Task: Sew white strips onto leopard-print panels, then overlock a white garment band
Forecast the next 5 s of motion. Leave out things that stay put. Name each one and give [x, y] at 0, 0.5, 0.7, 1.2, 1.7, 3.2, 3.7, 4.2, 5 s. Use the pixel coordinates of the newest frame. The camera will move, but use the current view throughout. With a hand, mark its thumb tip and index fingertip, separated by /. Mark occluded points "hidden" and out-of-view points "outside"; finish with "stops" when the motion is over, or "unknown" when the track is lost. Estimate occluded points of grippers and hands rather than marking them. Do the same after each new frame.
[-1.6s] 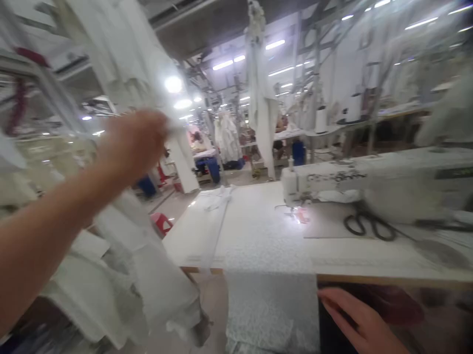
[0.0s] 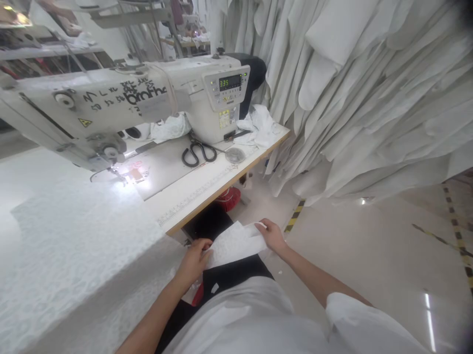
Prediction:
leopard-print fabric panel: [78, 241] [78, 241] [78, 241] [78, 241] [2, 288] [34, 245] [35, 239] [17, 247] [22, 237]
long white fabric strip: [235, 244] [231, 237] [214, 237] [150, 261] [152, 251] [151, 238] [142, 232] [150, 235] [141, 232]
left hand: [211, 250]/[212, 248] [202, 251]/[197, 240] [211, 239]/[216, 226] [98, 201]/[106, 207] [112, 203]/[117, 207] [124, 204]/[127, 195] [120, 201]/[124, 190] [127, 214]/[130, 201] [116, 224]/[115, 208]
right hand: [256, 223]/[258, 229] [254, 208]/[255, 210] [208, 235]/[205, 228] [169, 282]/[182, 283] [184, 291]/[191, 291] [176, 271]/[188, 273] unknown

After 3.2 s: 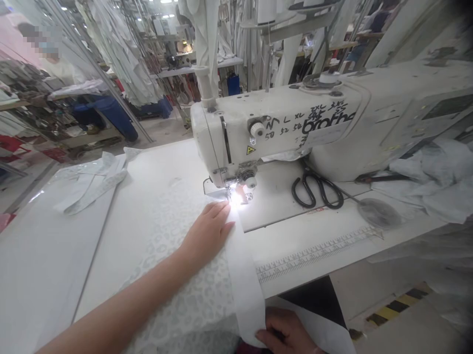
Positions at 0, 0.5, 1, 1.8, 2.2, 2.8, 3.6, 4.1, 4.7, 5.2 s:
leopard-print fabric panel: [185, 285] [187, 274] [171, 268] [177, 267] [178, 269] [166, 287] [168, 277] [172, 269] [176, 274] [176, 271]
long white fabric strip: [244, 273] [241, 265] [242, 268] [242, 267] [242, 268] [241, 283] [238, 258] [238, 259] [249, 285] [249, 282]
left hand: [231, 222]/[233, 209] [228, 216]/[231, 202] [232, 235]/[235, 219] [222, 244]/[221, 221] [223, 244]/[224, 218] [235, 274]/[235, 241] [220, 208]/[221, 193] [233, 336]/[254, 318] outside outside

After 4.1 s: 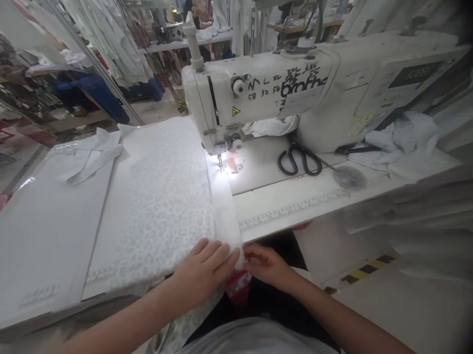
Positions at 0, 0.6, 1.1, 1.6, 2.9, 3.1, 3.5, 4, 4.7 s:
leopard-print fabric panel: [170, 216] [173, 218] [173, 217] [170, 217] [166, 170] [163, 165] [160, 155] [171, 166] [169, 230]
long white fabric strip: [226, 214] [234, 230] [234, 229] [231, 227] [217, 180] [213, 170] [208, 160] [208, 162] [169, 191]
left hand: [221, 264]/[237, 253] [244, 302]/[253, 296] [244, 303]/[254, 298] [239, 293]/[250, 290] [213, 202]/[222, 191] [212, 193]/[220, 183] [210, 181]/[217, 171] [169, 148]/[163, 139] [208, 199]/[210, 185]
right hand: [245, 266]/[240, 258] [258, 299]/[263, 307] [258, 295]/[264, 307] [259, 300]/[254, 302] [229, 187]/[227, 195] [227, 181]/[225, 186] [227, 178]/[221, 175] [233, 171]/[228, 170] [228, 208]/[222, 185]

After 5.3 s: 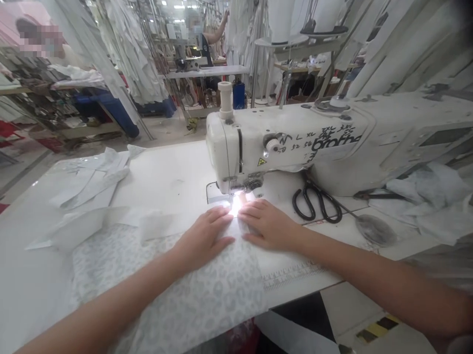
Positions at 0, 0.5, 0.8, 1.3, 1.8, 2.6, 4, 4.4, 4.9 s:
leopard-print fabric panel: [181, 280] [184, 283] [183, 278] [173, 270] [178, 259] [125, 281] [118, 297] [119, 293] [162, 273]
long white fabric strip: [177, 222] [176, 216] [174, 212] [170, 214] [170, 211] [144, 292] [137, 316] [141, 319] [141, 259]
black scissors: [314, 201] [314, 201] [314, 201] [314, 201] [314, 200] [292, 344] outside outside [305, 248]
left hand: [234, 238]/[237, 218] [229, 231]/[234, 209] [228, 225]/[233, 206] [226, 222]/[232, 205] [223, 194]/[220, 193] [242, 331]/[243, 322] [228, 337]/[226, 342] outside [252, 248]/[247, 246]
right hand: [244, 238]/[237, 220] [242, 231]/[235, 211] [250, 223]/[243, 210] [285, 196]/[289, 192] [315, 209]/[322, 208] outside outside outside [315, 281]/[320, 263]

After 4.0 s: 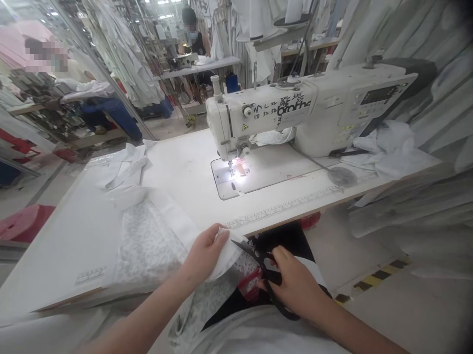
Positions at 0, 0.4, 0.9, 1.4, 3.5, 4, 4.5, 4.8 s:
leopard-print fabric panel: [155, 248] [155, 245] [184, 232] [185, 240] [205, 238] [205, 238] [210, 286] [215, 339]
long white fabric strip: [177, 221] [180, 222] [174, 195] [176, 198] hidden hidden hidden hidden
black scissors: [265, 267] [264, 266] [288, 196] [292, 171] stops
left hand: [231, 230]/[232, 240] [237, 243]/[235, 254] [243, 186]/[241, 189] [226, 191]/[226, 192] unknown
right hand: [264, 277]/[275, 270] [264, 280]/[276, 281] [290, 208]/[295, 199] [258, 206]/[249, 196] unknown

